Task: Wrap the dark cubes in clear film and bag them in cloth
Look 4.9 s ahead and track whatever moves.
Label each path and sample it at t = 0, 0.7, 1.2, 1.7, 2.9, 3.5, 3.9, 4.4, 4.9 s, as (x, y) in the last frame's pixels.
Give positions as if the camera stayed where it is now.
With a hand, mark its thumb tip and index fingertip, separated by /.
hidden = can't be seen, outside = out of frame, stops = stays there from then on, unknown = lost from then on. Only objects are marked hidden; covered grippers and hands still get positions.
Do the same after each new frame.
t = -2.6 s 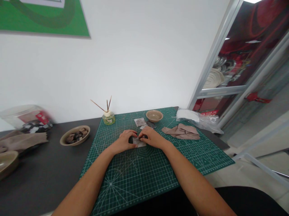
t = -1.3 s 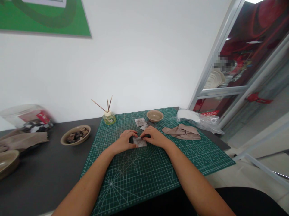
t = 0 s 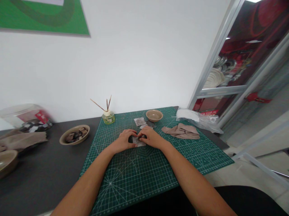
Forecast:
right hand: (140, 139)/(137, 139) (143, 138)/(141, 138) (141, 139)/(138, 139) (142, 138)/(139, 138) (143, 138)/(141, 138) (143, 138)/(140, 138) (142, 138)/(139, 139) (142, 139)/(139, 138) (145, 132)/(142, 131)

